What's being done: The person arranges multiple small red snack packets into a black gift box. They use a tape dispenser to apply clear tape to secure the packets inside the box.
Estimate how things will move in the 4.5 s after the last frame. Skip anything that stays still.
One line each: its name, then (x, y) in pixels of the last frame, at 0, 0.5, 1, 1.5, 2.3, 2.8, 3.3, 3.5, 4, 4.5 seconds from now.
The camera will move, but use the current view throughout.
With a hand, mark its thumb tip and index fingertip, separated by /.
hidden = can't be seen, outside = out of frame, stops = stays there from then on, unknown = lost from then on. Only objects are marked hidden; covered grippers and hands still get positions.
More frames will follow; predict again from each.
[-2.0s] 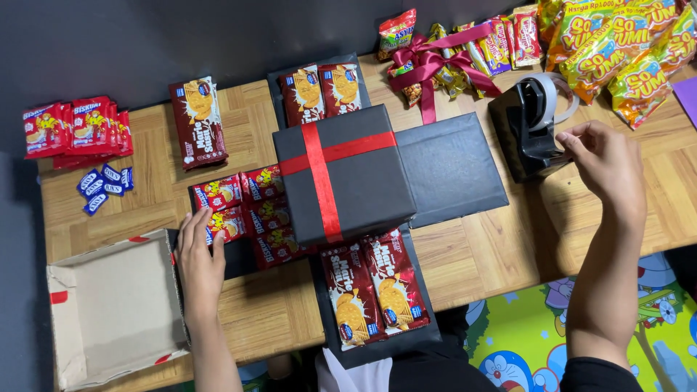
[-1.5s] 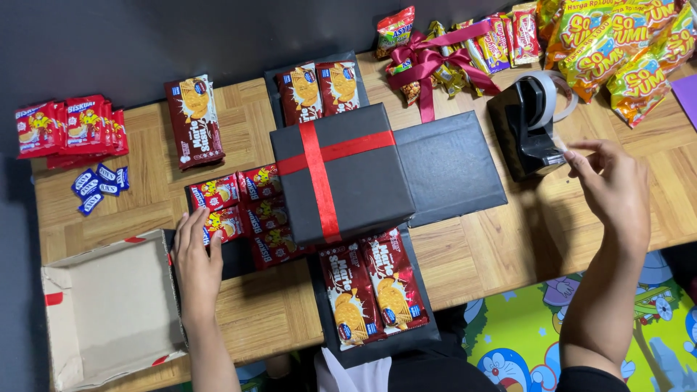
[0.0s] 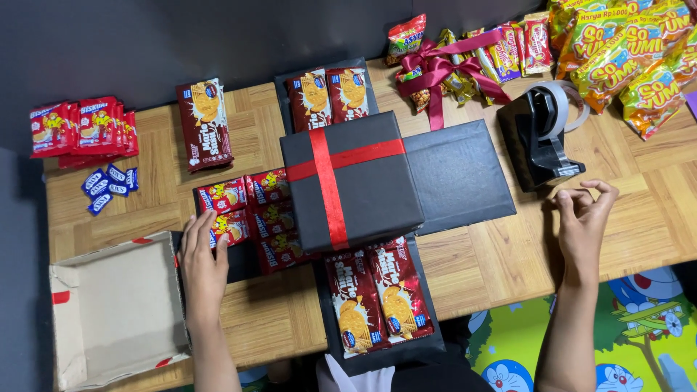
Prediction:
strip of clear tape: (568, 189) (513, 172) (218, 161) (157, 230) (177, 224) (186, 208) hidden hidden hidden hidden
left hand: (224, 238)/(211, 213) (224, 236)/(211, 211) (218, 236)/(205, 214) (193, 241)/(199, 237) (178, 238)/(186, 242) (199, 239)/(195, 233) (222, 245)/(215, 236) (221, 243)/(216, 234) (242, 248)/(223, 223) (242, 247)/(231, 228)
right hand: (561, 193)/(586, 183) (552, 155)/(551, 138) (222, 161)/(219, 145) (153, 232)/(164, 222) (182, 214)/(182, 209) (184, 194)/(182, 195) (226, 190)/(200, 189) (230, 190)/(200, 188) (225, 191)/(195, 187) (220, 193)/(191, 185)

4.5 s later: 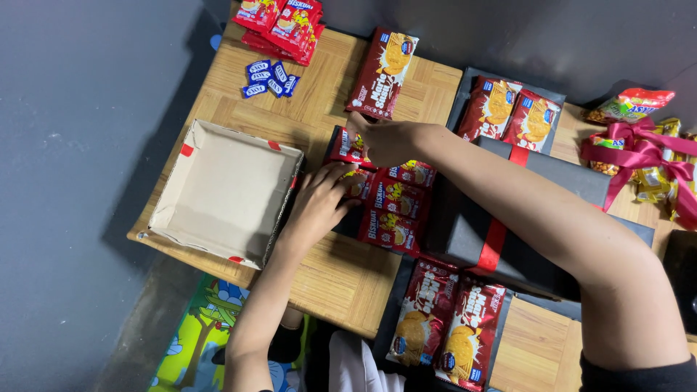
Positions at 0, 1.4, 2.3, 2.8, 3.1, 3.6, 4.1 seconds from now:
left hand: (359, 203)/(360, 181) (348, 181)/(349, 160) stops
right hand: (381, 147)/(357, 124) (363, 157)/(360, 156) (363, 157)/(366, 158) (366, 169)/(370, 151) (364, 171)/(371, 137) (365, 164)/(365, 135) (372, 148)/(368, 132)

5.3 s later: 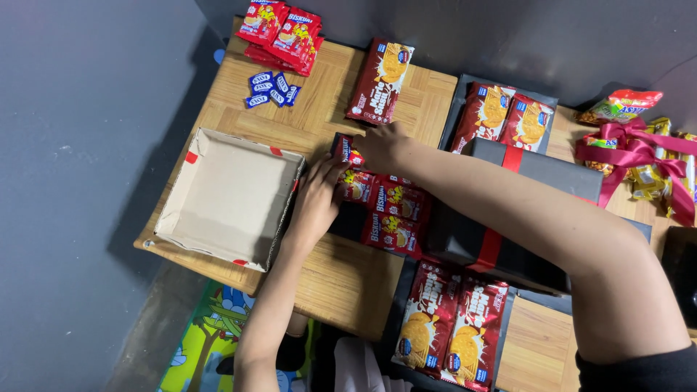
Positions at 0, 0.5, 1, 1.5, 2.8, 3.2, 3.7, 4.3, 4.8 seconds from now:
small red Biskuat snack packet: (261, 21) (261, 21) (262, 21) (265, 16) (339, 224) (333, 225) (335, 226) (341, 226) (341, 225)
left hand: (347, 185)/(350, 166) (318, 149)/(322, 127) (266, 48)/(241, 24) (269, 41)/(241, 5) (318, 220)/(315, 204) (307, 217)/(302, 199) (333, 248)/(335, 233) (333, 232)/(336, 225) (333, 235)/(337, 220)
right hand: (363, 167)/(363, 145) (365, 161)/(367, 159) (380, 157)/(380, 165) (346, 140)/(361, 137) (354, 207)/(337, 195) (350, 203)/(336, 203) (353, 203)/(341, 208) (349, 195)/(338, 199) (348, 192)/(342, 200)

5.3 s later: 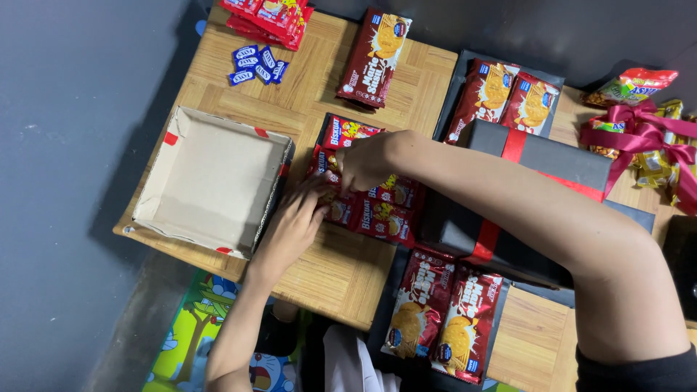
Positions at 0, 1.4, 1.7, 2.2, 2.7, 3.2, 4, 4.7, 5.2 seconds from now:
strip of clear tape: hidden hidden hidden outside outside outside outside (345, 134) hidden
left hand: (329, 207)/(328, 193) (332, 202)/(337, 179) (335, 200)/(341, 179) (336, 203)/(341, 181) (337, 203)/(340, 182) (335, 205)/(339, 183) (331, 203)/(336, 182) (335, 201)/(338, 192) (323, 198)/(331, 188)
right hand: (352, 188)/(348, 195) outside outside outside outside outside outside (398, 156)/(405, 160) (349, 185)/(327, 175)

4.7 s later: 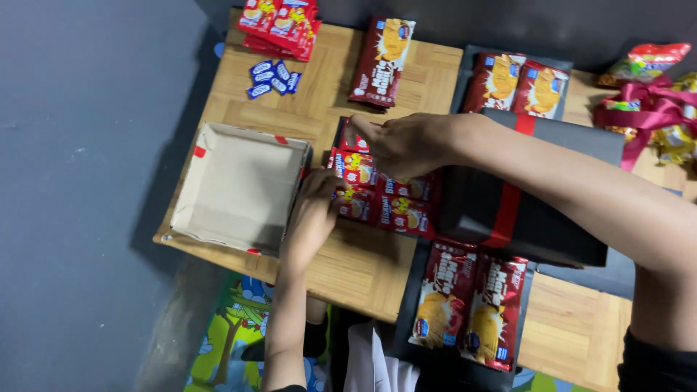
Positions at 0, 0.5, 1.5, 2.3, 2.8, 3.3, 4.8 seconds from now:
left hand: (345, 198)/(347, 189) (333, 196)/(340, 186) (334, 196)/(335, 189) (332, 197)/(334, 179) (326, 208)/(335, 172) (324, 206)/(338, 182) (324, 202)/(336, 182)
right hand: (402, 151)/(409, 154) (357, 183)/(337, 175) (354, 175)/(326, 163) (345, 182)/(327, 167) (350, 179)/(336, 164) (355, 177)/(340, 158) (355, 182)/(350, 168)

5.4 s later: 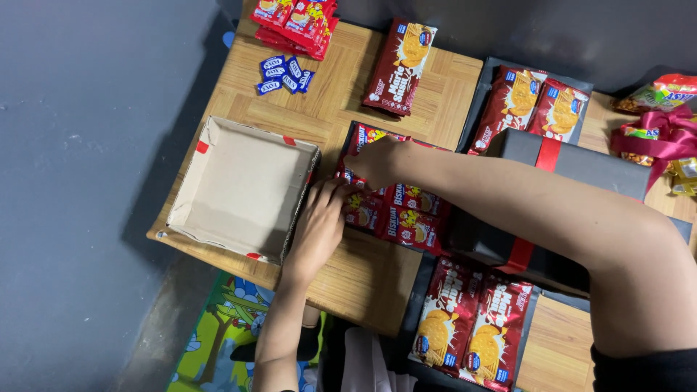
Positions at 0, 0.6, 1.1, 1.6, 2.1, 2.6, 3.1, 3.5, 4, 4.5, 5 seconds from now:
left hand: (337, 211)/(354, 189) (350, 221)/(365, 191) (357, 221)/(367, 190) (349, 208)/(351, 182) (349, 207)/(346, 184) (347, 207)/(344, 185) stops
right hand: (369, 186)/(357, 171) (374, 166)/(369, 167) outside outside outside outside outside outside outside stops

